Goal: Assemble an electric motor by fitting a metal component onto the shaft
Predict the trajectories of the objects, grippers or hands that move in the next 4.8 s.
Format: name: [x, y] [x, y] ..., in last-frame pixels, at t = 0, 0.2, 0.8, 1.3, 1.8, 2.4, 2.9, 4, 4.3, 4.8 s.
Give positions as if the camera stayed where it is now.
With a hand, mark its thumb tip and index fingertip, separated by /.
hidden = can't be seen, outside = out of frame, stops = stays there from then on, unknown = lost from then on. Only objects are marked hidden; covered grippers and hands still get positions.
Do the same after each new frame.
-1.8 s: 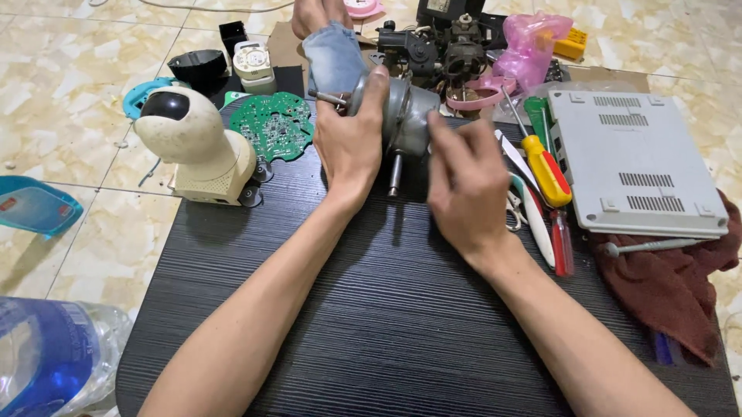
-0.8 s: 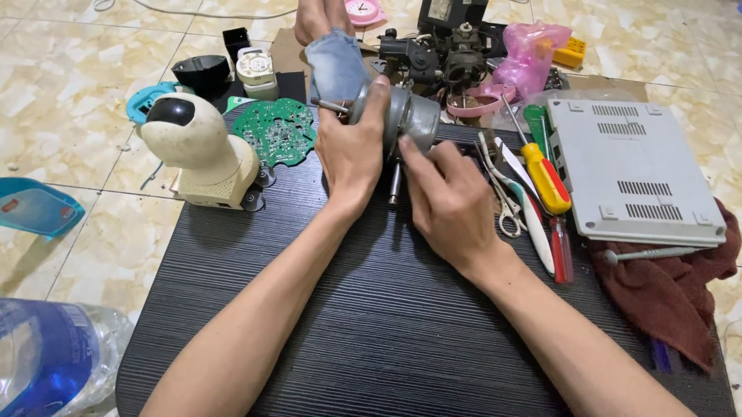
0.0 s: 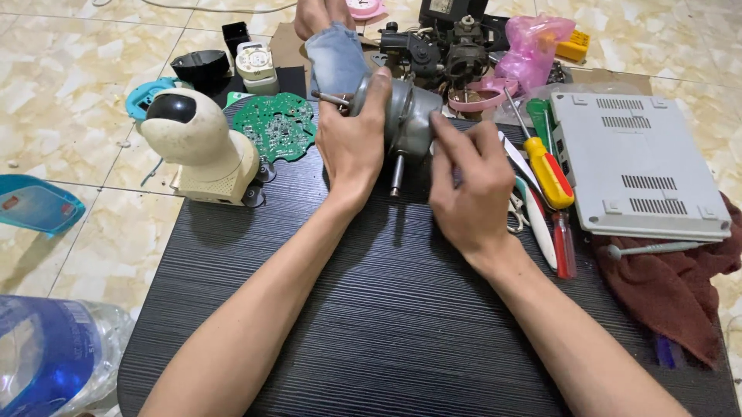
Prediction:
right hand: [438, 144]/[433, 112] [440, 146]/[432, 115] [423, 163]/[410, 132] [436, 157]/[429, 126] [440, 155]/[436, 123] [428, 163]/[421, 132] [448, 149]/[446, 119] [422, 167]/[418, 144] [439, 153]/[436, 127] [445, 146]/[441, 120]

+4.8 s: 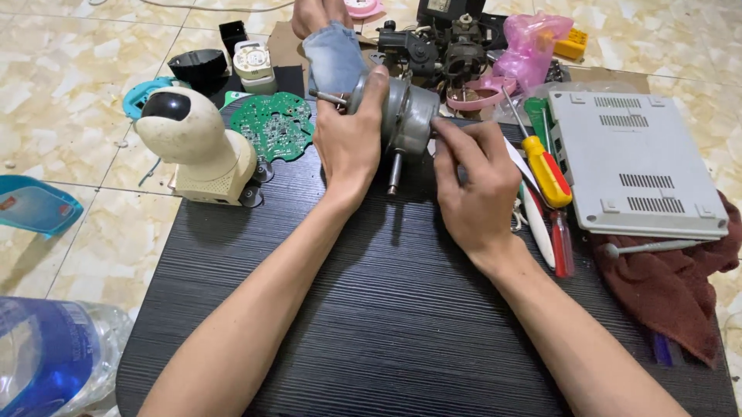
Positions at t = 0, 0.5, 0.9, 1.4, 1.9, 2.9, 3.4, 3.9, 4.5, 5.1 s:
left hand: [381, 76]/[351, 90] [381, 77]/[349, 91] [383, 78]/[355, 89] [382, 82]/[353, 94] [383, 86]/[355, 101] [384, 83]/[358, 96] [387, 87]/[360, 98] [392, 87]/[360, 97] [387, 87]/[359, 95] [387, 83]/[359, 96]
right hand: [441, 145]/[436, 119] [426, 157]/[416, 124] [442, 142]/[437, 117] [437, 152]/[426, 118] [421, 152]/[410, 124] [440, 128]/[436, 106] [439, 135]/[427, 115] [428, 132]/[415, 122] [419, 153]/[408, 140] [440, 140]/[435, 118]

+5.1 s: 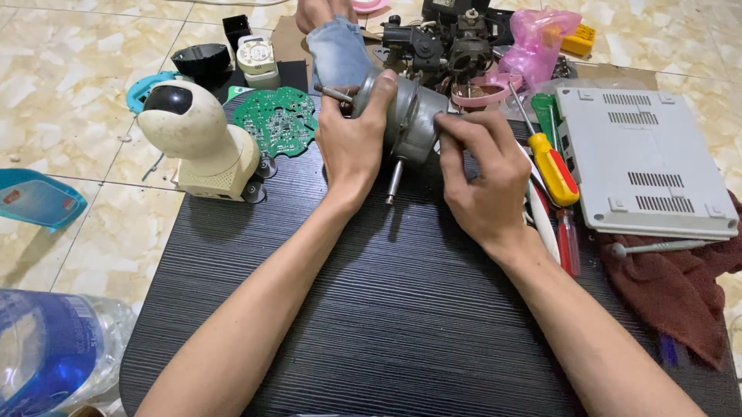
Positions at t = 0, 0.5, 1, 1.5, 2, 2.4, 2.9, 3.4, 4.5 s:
left hand: [392, 80]/[363, 94] [388, 80]/[382, 101] stops
right hand: [445, 139]/[440, 116] [449, 147]/[443, 125] [430, 156]/[421, 135] [445, 137]/[438, 118] [444, 137]/[435, 119] [421, 154]/[414, 143] [432, 154]/[424, 132] [443, 151]/[433, 126] [447, 155]/[448, 143]

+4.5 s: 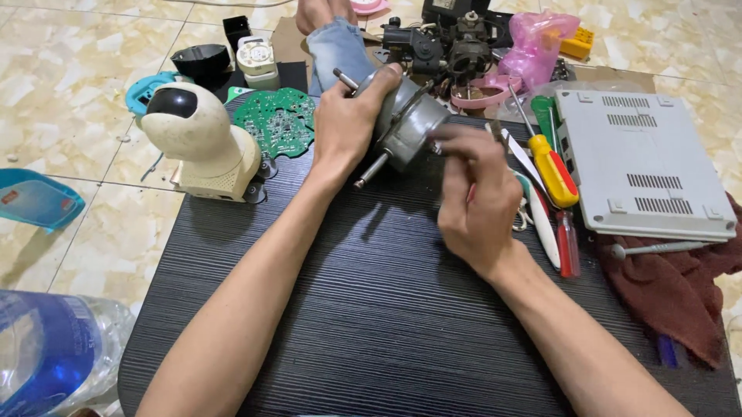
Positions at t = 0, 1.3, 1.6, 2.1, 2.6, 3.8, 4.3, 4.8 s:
grey metal cylindrical motor with shafts: [400, 114] [398, 118] [397, 119] [400, 117] [411, 115] [385, 106] stops
left hand: [395, 75]/[384, 96] [394, 80]/[382, 98] [399, 93]/[384, 94] [397, 84]/[383, 109] [395, 81]/[398, 85] [372, 73]/[383, 65] [389, 93]/[375, 75] [384, 90]/[374, 82]
right hand: [448, 154]/[449, 142] [453, 130]/[455, 115] [446, 136]/[444, 119] [446, 138]/[448, 122] [461, 135]/[460, 121] [426, 151]/[429, 132] [419, 157]/[419, 141] [408, 164]/[407, 145]

